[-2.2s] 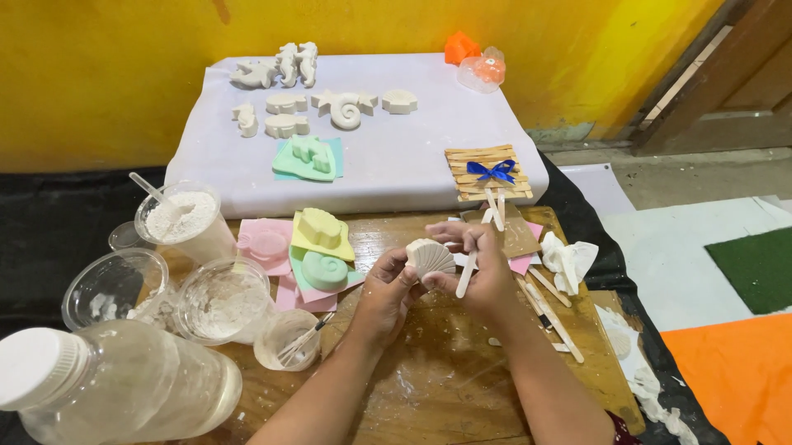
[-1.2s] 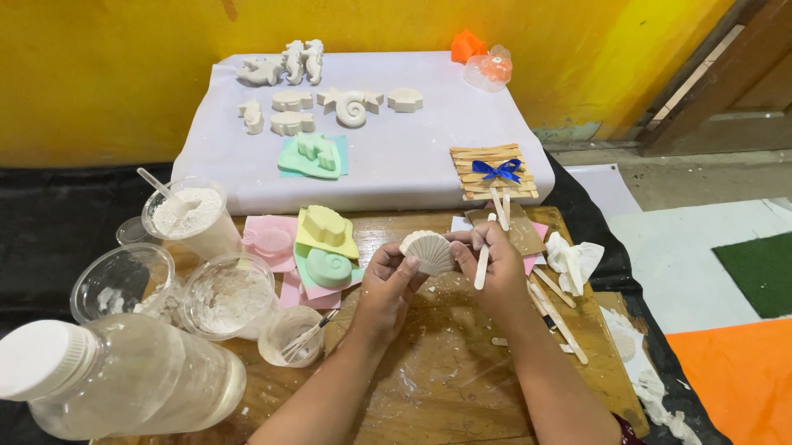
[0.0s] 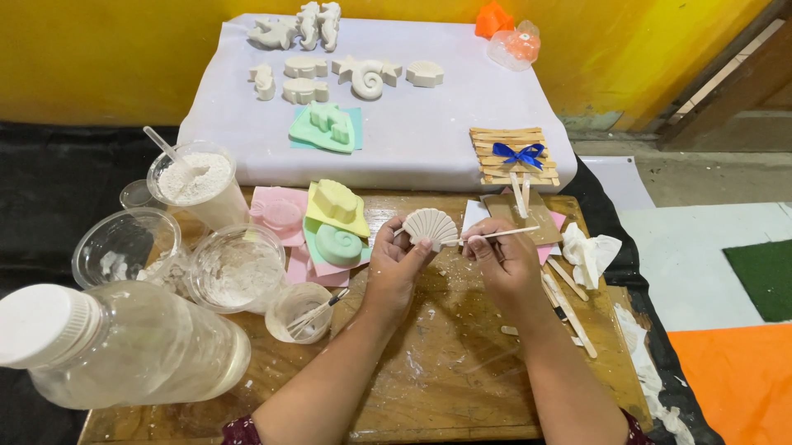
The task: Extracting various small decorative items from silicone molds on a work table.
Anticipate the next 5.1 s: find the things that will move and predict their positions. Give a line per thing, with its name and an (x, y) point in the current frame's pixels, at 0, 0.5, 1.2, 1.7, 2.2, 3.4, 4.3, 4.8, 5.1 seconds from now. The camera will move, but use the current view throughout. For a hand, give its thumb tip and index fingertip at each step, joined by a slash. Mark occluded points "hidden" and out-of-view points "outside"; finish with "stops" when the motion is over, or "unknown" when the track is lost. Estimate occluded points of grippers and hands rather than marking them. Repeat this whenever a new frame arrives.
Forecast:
wooden popsicle stick: (493, 235) (491, 235) (490, 235) (496, 229) (500, 217) (498, 212) (548, 276) (486, 209) (462, 210)
left hand: (427, 243)/(410, 220) (429, 242)/(410, 219) (431, 243)/(411, 219) (428, 242)/(408, 218) (426, 242)/(406, 219) (423, 242)/(405, 218) (422, 238)/(412, 216) (417, 233)/(423, 216) (409, 229)/(411, 207)
right hand: (475, 232)/(466, 237) (474, 231)/(468, 236) (476, 232)/(464, 238) (482, 227)/(474, 232) (492, 224)/(478, 239) (494, 223)/(484, 218) (551, 271)/(539, 271) (495, 213)/(490, 229) (468, 222)/(471, 224)

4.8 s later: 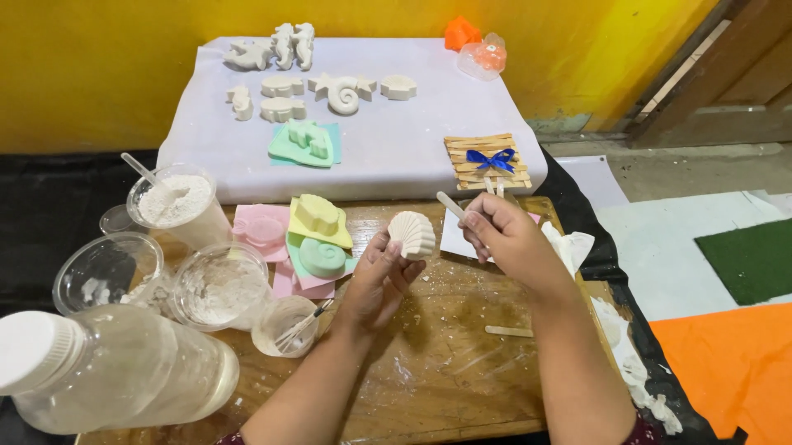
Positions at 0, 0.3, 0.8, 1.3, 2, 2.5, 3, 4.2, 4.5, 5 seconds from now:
white plaster scallop shell: (412, 234) (403, 227) (394, 224) (435, 250) (417, 242) (396, 230) (397, 237) (410, 249) (415, 253) (422, 257)
wooden popsicle stick: (460, 213) (439, 215) (449, 217) (469, 226) (474, 209) (435, 236) (434, 245) (443, 253) (448, 255) (453, 250)
left hand: (396, 240)/(403, 223) (389, 236)/(391, 215) (377, 237)/(384, 221) (420, 244)/(448, 242) (414, 248)/(408, 232) (393, 236)/(385, 222) (401, 242)/(386, 227) (411, 251)/(403, 235) (415, 256)/(409, 237) (421, 261)/(415, 241)
right hand: (470, 216)/(466, 231) (445, 227)/(448, 228) (453, 222)/(450, 222) (439, 244)/(443, 218) (472, 217)/(456, 211) (438, 240)/(429, 236) (438, 240)/(432, 253) (448, 246)/(438, 256) (455, 249)/(444, 258) (459, 244)/(446, 251)

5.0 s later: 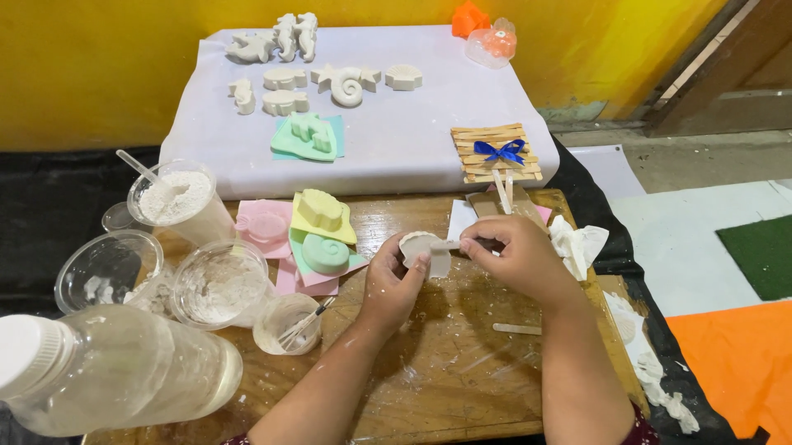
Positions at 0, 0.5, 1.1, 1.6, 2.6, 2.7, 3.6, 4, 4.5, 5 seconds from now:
white plaster scallop shell: (426, 252) (431, 260) (447, 277) (447, 281) (449, 293) (452, 295) (424, 249) (418, 242) (409, 237) (406, 233)
wooden popsicle stick: (458, 246) (460, 242) (466, 254) (473, 267) (472, 274) (464, 265) (464, 232) (459, 224) (471, 216) (443, 217)
left hand: (425, 257)/(419, 236) (429, 264)/(426, 241) (445, 282)/(446, 259) (447, 288)/(449, 266) (452, 299)/(451, 286) (457, 305)/(459, 296) (437, 262)/(427, 234) (426, 250)/(414, 228) (412, 247)/(398, 229) (397, 234)/(398, 221)
right hand: (464, 239)/(451, 247) (465, 239)/(454, 247) (472, 249)/(459, 252) (482, 262)/(470, 266) (481, 267)/(468, 272) (473, 260)/(460, 267) (431, 245)/(435, 232) (425, 241)/(445, 226) (456, 219)/(453, 236) (451, 218)/(437, 205)

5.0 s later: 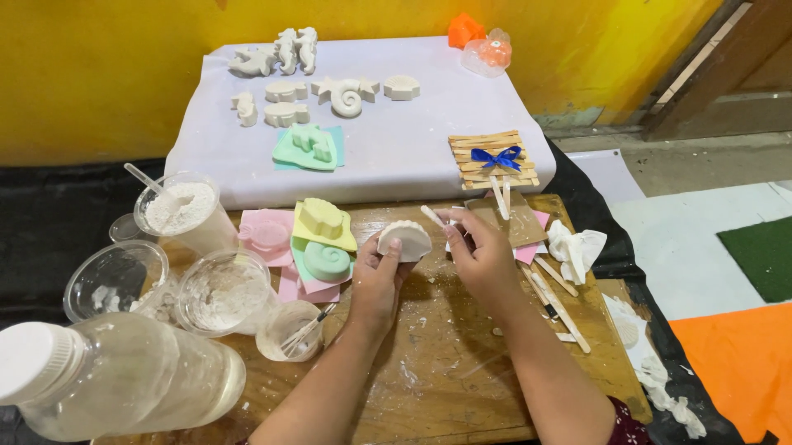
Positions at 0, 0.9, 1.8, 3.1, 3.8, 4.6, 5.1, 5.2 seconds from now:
wooden popsicle stick: (441, 224) (450, 238) (443, 237) (529, 246) (547, 322) stops
short wooden popsicle stick: hidden hidden hidden hidden (545, 291) (520, 277) (427, 236) (423, 243)
left hand: (396, 241)/(397, 228) (384, 240)/(383, 238) (397, 241)/(388, 231) (390, 243)/(382, 224) (383, 242)/(376, 223) (385, 242)/(377, 224) (384, 240)/(377, 219) (385, 240)/(378, 216)
right hand: (447, 224)/(434, 212) (446, 251)/(450, 261) (451, 227)/(454, 266) (535, 256)/(532, 242) (565, 316)/(552, 297) (527, 282)/(526, 297) (440, 236)/(430, 238) (431, 242)/(429, 241)

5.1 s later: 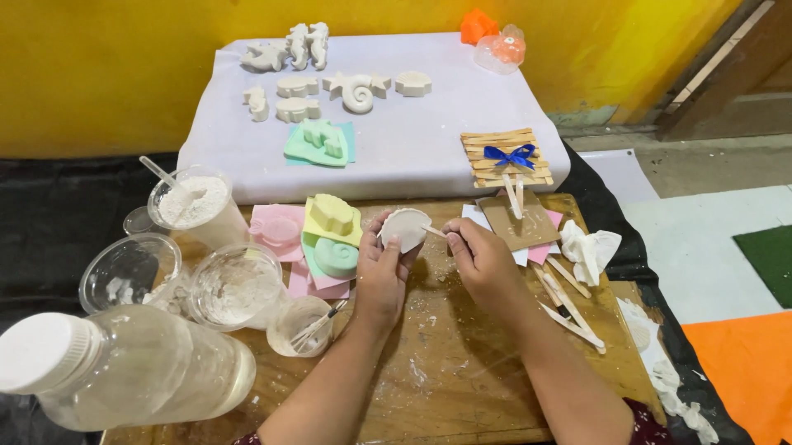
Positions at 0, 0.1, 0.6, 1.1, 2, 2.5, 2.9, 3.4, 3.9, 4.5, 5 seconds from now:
white plaster scallop shell: (405, 230) (406, 229) (414, 234) (418, 236) (420, 238) (418, 237) (418, 237) (423, 241) (428, 245) (433, 249) (435, 250)
short wooden popsicle stick: (439, 234) (435, 241) (433, 249) (441, 238) (440, 245) (443, 237) (445, 235) (447, 249) (449, 245) (446, 250) (446, 243)
left hand: (395, 237)/(388, 216) (397, 237)/(389, 212) (404, 243)/(400, 216) (408, 243)/(405, 215) (409, 244)/(407, 217) (408, 243)/(406, 217) (408, 244)/(406, 218) (410, 246)/(410, 221) (417, 247)/(418, 223) (424, 252)/(426, 226) (425, 254)/(427, 228)
right hand: (453, 234)/(442, 236) (443, 240)/(441, 238) (442, 250)/(446, 253) (450, 239)/(453, 242) (452, 245)/(453, 252) (455, 239)/(458, 245) (457, 241)/(459, 244) (460, 248)/(463, 253) (461, 244)/(464, 246) (460, 247)/(469, 248) (460, 239)/(475, 243)

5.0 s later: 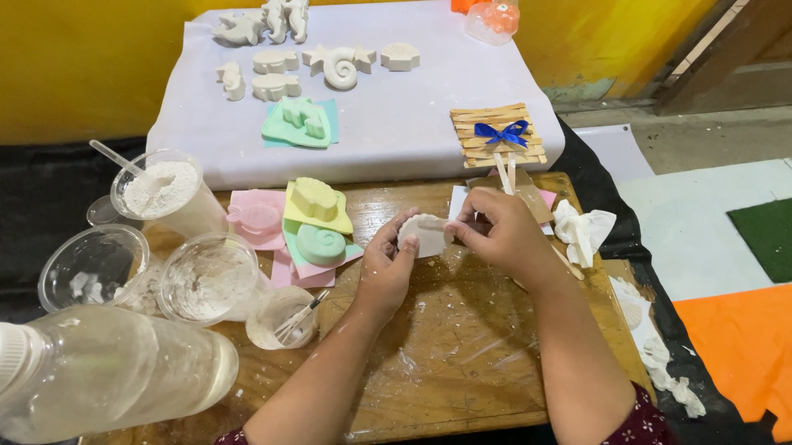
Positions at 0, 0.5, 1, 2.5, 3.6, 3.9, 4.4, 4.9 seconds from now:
left hand: (413, 239)/(415, 211) (410, 237)/(413, 208) (412, 238)/(414, 210) (419, 243)/(423, 213) (427, 258)/(412, 203) stops

